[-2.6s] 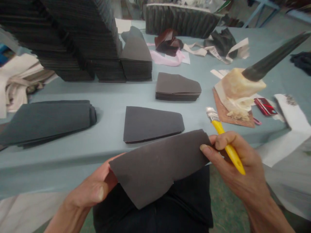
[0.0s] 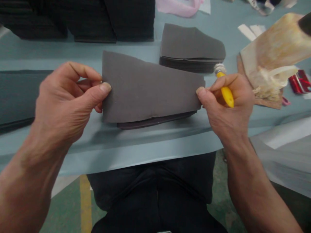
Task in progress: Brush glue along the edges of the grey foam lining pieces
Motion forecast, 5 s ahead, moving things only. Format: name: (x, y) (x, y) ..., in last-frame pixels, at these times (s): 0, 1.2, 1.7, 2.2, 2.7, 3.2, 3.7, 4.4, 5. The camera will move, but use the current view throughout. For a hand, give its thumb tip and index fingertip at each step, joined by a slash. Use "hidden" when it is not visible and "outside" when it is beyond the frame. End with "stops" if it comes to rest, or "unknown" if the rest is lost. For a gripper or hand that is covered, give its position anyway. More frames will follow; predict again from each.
yellow-handled glue brush: (224, 87) (217, 90) (215, 91) (214, 92) (214, 92) (213, 93) stops
grey foam lining piece: (151, 91) (155, 99) (155, 101) stops
left hand: (109, 88)/(101, 82) (121, 95)/(119, 91) (121, 100)/(121, 95) (123, 100)/(122, 96) (122, 101)/(121, 96) (125, 103)/(123, 100) (122, 101)/(123, 100) (124, 102)/(124, 101) (125, 103)/(125, 101)
right hand: (196, 90)/(211, 94) (190, 92)/(206, 97) (191, 94)/(201, 98) (190, 94)/(201, 99) (190, 96)/(198, 98) (190, 97)/(201, 101) stops

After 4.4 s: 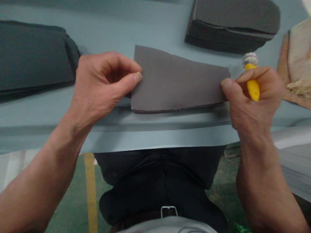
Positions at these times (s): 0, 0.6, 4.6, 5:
yellow-handled glue brush: (252, 78) (252, 77) (274, 58) (253, 54)
left hand: (141, 78)/(141, 77) (142, 79)/(141, 76) (141, 75)/(134, 71) (145, 76)/(142, 63)
right hand: (221, 80)/(235, 86) (221, 81)/(235, 86) (218, 86)/(229, 82) (225, 85)/(213, 89)

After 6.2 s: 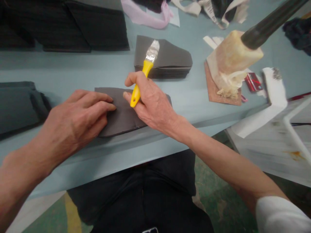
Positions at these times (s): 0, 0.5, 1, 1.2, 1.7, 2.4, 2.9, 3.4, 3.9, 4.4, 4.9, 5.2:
yellow-handled glue brush: (145, 72) (143, 84) (147, 82) (146, 83) (144, 84) (145, 89) (154, 89) (149, 89) stops
left hand: (108, 117)/(115, 110) (108, 114)/(116, 110) (140, 113)/(137, 93) (142, 114)/(134, 92) (137, 113)/(129, 89) (136, 109)/(126, 90) (136, 110)/(126, 90) (131, 107)/(122, 88) (130, 107)/(122, 89) (136, 108)/(133, 91) (136, 109)/(134, 92) (131, 105)/(125, 89)
right hand: (126, 95)/(125, 88) (124, 100)/(127, 95) (133, 93)/(132, 85) (133, 94)/(132, 88) (128, 96)/(128, 92) (133, 103)/(131, 94) (137, 101)/(139, 95) (140, 105)/(133, 96) (141, 105)/(131, 96) (142, 103)/(133, 92) (144, 104)/(132, 94) (146, 105)/(133, 98)

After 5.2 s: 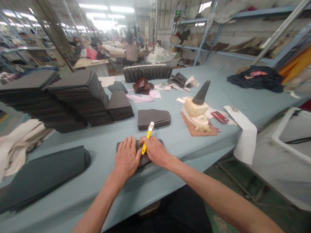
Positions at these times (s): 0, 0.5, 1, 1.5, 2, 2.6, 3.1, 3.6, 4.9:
yellow-handled glue brush: (148, 137) (143, 138) (149, 140) (148, 141) (148, 140) (148, 141) (147, 137) (118, 147) (144, 135)
dark blue-grey leather piece: (45, 173) (45, 173) (45, 173) (45, 173) (45, 173) (54, 173) (48, 161) (108, 164) (131, 153)
left hand: (139, 149)/(135, 139) (136, 151)/(134, 140) (139, 151)/(136, 141) (124, 155)/(122, 143) (74, 177)/(69, 168) (67, 177)/(66, 175) (37, 171)/(43, 168) (99, 174)/(104, 169) (108, 172)/(105, 178)
right hand: (148, 147)/(140, 144) (142, 146)/(136, 143) (145, 150)/(138, 147) (145, 151)/(138, 147) (145, 151)/(138, 147) (145, 151)/(139, 147) (143, 150)/(137, 147) (98, 162)/(109, 154) (134, 142)/(137, 138)

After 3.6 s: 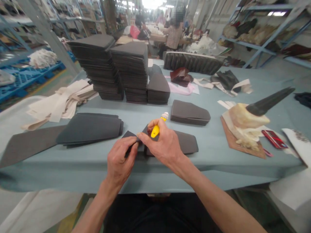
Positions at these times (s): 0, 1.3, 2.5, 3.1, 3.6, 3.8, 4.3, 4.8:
yellow-handled glue brush: (159, 126) (190, 124) (203, 129) (208, 131) (206, 130) (209, 128) (204, 135) (201, 137)
dark blue-grey leather piece: (136, 138) (158, 137) (170, 137) (174, 137) (171, 137) stops
left hand: (136, 144)/(139, 141) (139, 145)/(134, 149) (149, 136)/(142, 143) (151, 139)/(144, 145) (153, 138)/(147, 129) (158, 151)/(150, 128) (139, 131)/(149, 126) (144, 132)/(151, 127)
right hand: (139, 133)/(148, 129) (176, 127)/(180, 124) (190, 133)/(194, 129) (195, 134)/(199, 131) (193, 134)/(198, 130) (194, 133)/(199, 130) (193, 135)/(197, 130) (190, 136)/(195, 132)

